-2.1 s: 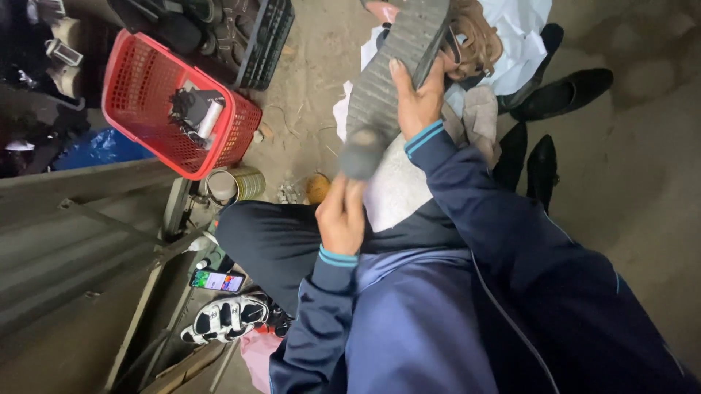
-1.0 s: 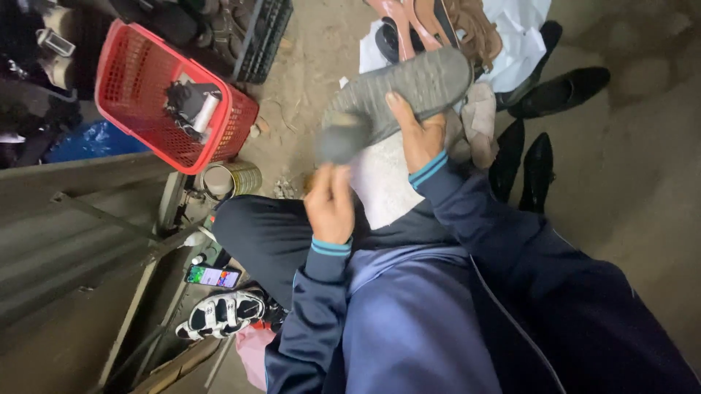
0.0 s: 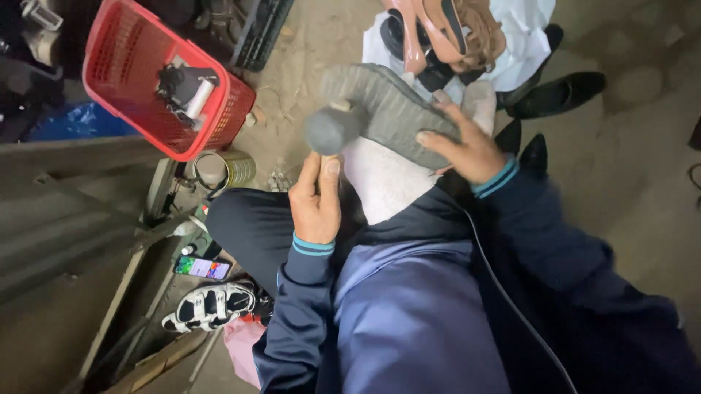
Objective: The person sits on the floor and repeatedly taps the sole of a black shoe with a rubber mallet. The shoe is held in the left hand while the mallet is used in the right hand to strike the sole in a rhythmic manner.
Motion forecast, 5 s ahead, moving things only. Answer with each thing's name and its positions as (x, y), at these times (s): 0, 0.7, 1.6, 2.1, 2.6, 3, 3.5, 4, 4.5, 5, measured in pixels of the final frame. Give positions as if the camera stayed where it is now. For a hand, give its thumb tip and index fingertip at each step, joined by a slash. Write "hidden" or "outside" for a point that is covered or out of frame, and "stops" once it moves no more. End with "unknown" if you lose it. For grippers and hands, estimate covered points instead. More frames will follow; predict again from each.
black shoe with grey ribbed sole: (392, 113) (356, 92) (353, 87) (355, 80) (358, 87) (367, 63) (375, 64) (386, 62) (382, 65) (373, 71)
rubber mallet with wooden handle: (331, 140) (329, 137) (336, 139) (338, 159) (361, 152) (329, 144) (350, 162) (369, 162) (363, 152) (344, 137)
left hand: (335, 168)/(327, 148) (328, 158)/(330, 167) (339, 162)/(339, 151) (347, 179)/(350, 186) (359, 175)/(346, 153) (334, 168)/(326, 176) (350, 182)/(348, 170) (362, 185)/(356, 166) (354, 178)/(345, 160) (340, 161)/(333, 144)
right hand: (418, 135)/(427, 107) (384, 102)/(394, 83) (386, 100)/(391, 81) (394, 101)/(403, 81) (362, 85)/(380, 57) (370, 63)/(379, 30) (383, 68)/(389, 47) (391, 69)/(406, 39) (388, 68)/(401, 40) (379, 75)/(401, 41)

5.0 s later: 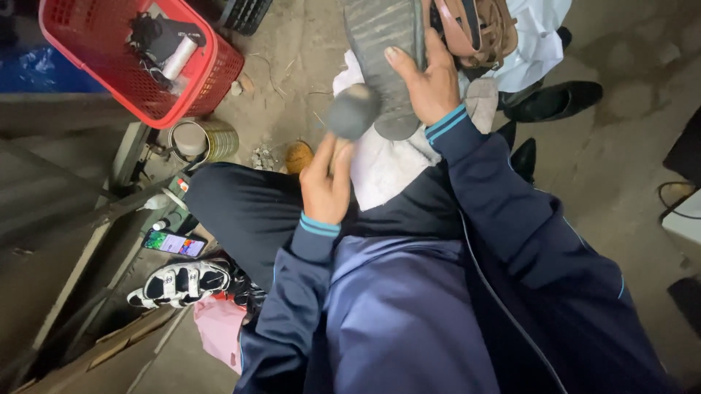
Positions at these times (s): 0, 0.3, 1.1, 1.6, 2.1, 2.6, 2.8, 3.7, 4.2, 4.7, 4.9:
black shoe with grey ribbed sole: (387, 49) (385, 46) (385, 48) (388, 47) (388, 49) (451, 47) (464, 41) (415, 47) (418, 44) (430, 58) (428, 57)
rubber mallet with wooden handle: (349, 123) (347, 104) (355, 127) (351, 150) (359, 161) (355, 148) (354, 150) (347, 139) (362, 126) (343, 125) (348, 128)
left hand: (342, 148)/(336, 128) (335, 131)/(332, 129) (347, 153)/(342, 145) (354, 173)/(348, 153) (359, 182)/(351, 158) (354, 174)/(343, 155) (353, 173)/(344, 153) (344, 165)/(337, 144) (357, 157)/(347, 129) (343, 154)/(333, 145) (334, 156)/(326, 165)
right hand: (394, 56)/(421, 19) (390, 53)/(409, 9) (390, 55)/(413, 14) (398, 58)/(428, 22) (400, 57)/(416, 22) (456, 38)/(459, 24) (475, 28)/(483, 15) (423, 48)/(484, 28) (437, 41)/(445, 16) (437, 61)/(454, 33) (426, 69)/(443, 44)

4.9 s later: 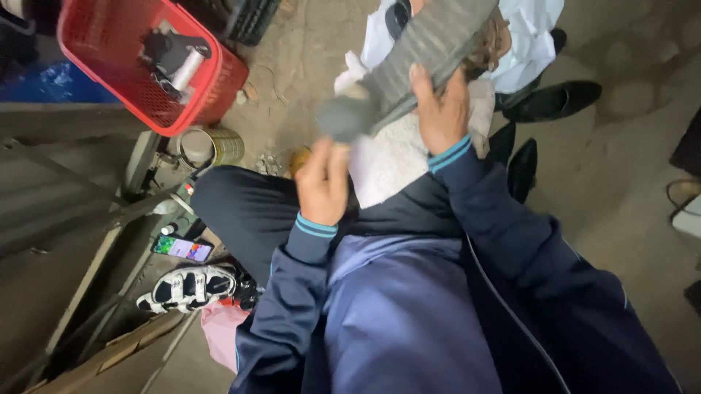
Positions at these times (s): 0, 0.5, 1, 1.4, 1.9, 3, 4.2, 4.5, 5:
black shoe with grey ribbed sole: (417, 59) (410, 69) (418, 90) (415, 99) (399, 102) (398, 115) (399, 122) (375, 83) (387, 86)
rubber mallet with wooden handle: (343, 128) (356, 132) (334, 129) (358, 146) (361, 140) (357, 130) (360, 158) (305, 129) (342, 121)
left hand: (330, 156)/(323, 164) (348, 161)/(338, 137) (335, 162)/(324, 137) (352, 169)/(345, 144) (358, 169)/(347, 147) (352, 162)/(341, 139) (355, 184)/(344, 161) (310, 157)/(308, 139) (337, 149)/(327, 127)
right hand: (416, 70)/(432, 47) (430, 58)/(451, 29) (467, 54)/(489, 45) (463, 81)/(494, 70) (451, 84)/(488, 52) (403, 149)/(416, 78) (417, 125)/(435, 87) (404, 99)/(412, 61) (403, 109)/(423, 105)

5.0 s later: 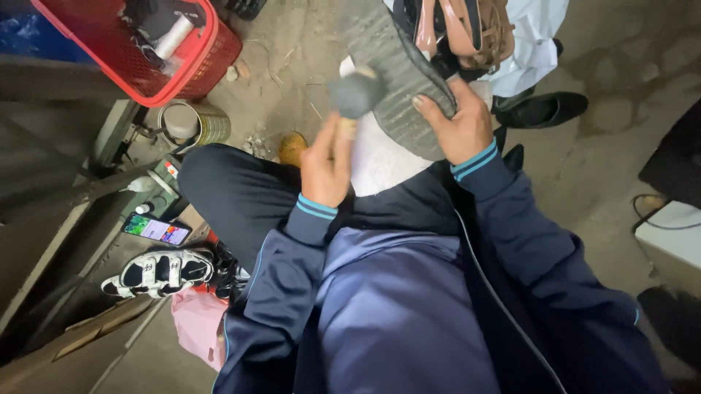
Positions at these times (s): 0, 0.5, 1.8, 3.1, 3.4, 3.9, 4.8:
black shoe with grey ribbed sole: (399, 74) (398, 70) (397, 53) (403, 55) (404, 52) (404, 53) (411, 56)
rubber mallet with wooden handle: (352, 105) (340, 122) (349, 98) (363, 137) (370, 130) (358, 128) (366, 135)
left hand: (344, 135)/(334, 111) (346, 146)/(340, 126) (345, 127)/(337, 105) (357, 160)/(347, 135) (363, 158)/(352, 134) (357, 155)/(347, 129) (358, 161)/(348, 139)
right hand: (413, 100)/(433, 98) (412, 92)/(428, 96) (409, 79)/(438, 55) (413, 83)/(450, 64) (415, 71)/(443, 41) (415, 60)/(424, 34) (423, 63)/(428, 42)

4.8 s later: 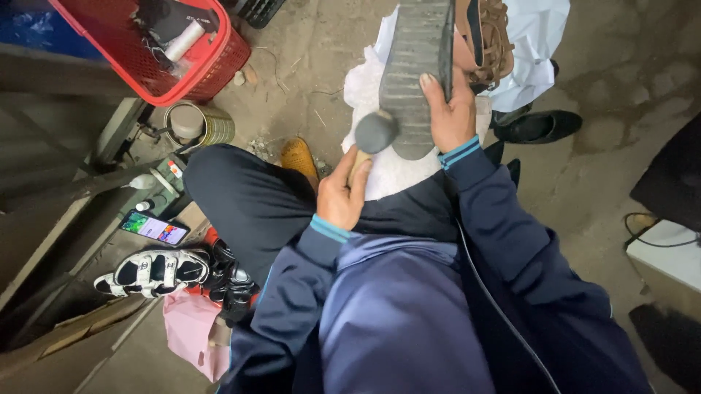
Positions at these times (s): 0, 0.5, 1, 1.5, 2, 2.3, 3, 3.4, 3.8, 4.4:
black shoe with grey ribbed sole: (417, 70) (420, 74) (422, 68) (423, 68) (426, 64) (436, 56) (442, 69) stops
rubber mallet with wooden handle: (371, 142) (360, 138) (360, 138) (377, 147) (369, 138) (364, 131) (379, 144) (387, 148) (370, 145) (370, 128)
left hand: (363, 167)/(354, 146) (359, 166)/(351, 142) (359, 168)/(351, 148) (371, 171)/(362, 148) (365, 168)/(354, 142) (360, 160)/(349, 136) (370, 167)/(360, 142) (377, 171)/(369, 147) (365, 168)/(354, 144) (358, 156)/(349, 132)
right hand: (429, 77)/(434, 58) (430, 82)/(439, 61) (435, 76)/(445, 55) (438, 76)/(444, 59) (434, 47)/(442, 26) (448, 52)/(449, 39) (454, 63)/(462, 46) (454, 65)/(469, 46) (456, 63)/(469, 46) (454, 63)/(463, 44)

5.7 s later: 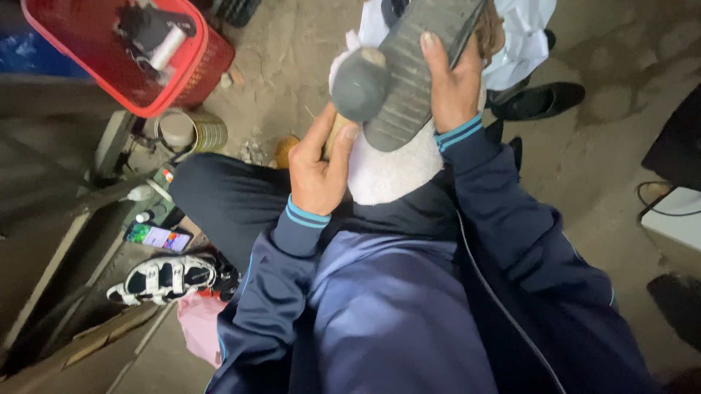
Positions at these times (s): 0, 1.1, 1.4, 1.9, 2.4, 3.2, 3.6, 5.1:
black shoe with grey ribbed sole: (425, 59) (421, 65) (420, 60) (419, 61) (427, 62) (431, 64) (423, 74) (372, 111)
rubber mallet with wooden handle: (356, 100) (343, 146) (346, 147) (361, 147) (353, 141) (346, 137) (354, 131) (314, 153)
left hand: (354, 134)/(342, 103) (340, 171)/(332, 149) (347, 174)/(336, 151) (354, 174)/(341, 151) (350, 169)/(337, 146) (345, 161)/(338, 138) (354, 157)/(342, 134) (318, 178)/(308, 154)
right hand: (431, 47)/(447, 14) (432, 54)/(454, 24) (430, 55)/(453, 28) (429, 56)/(452, 30) (430, 63)/(432, 43) (423, 75)/(440, 53) (424, 69)/(443, 42) (372, 116)/(395, 89)

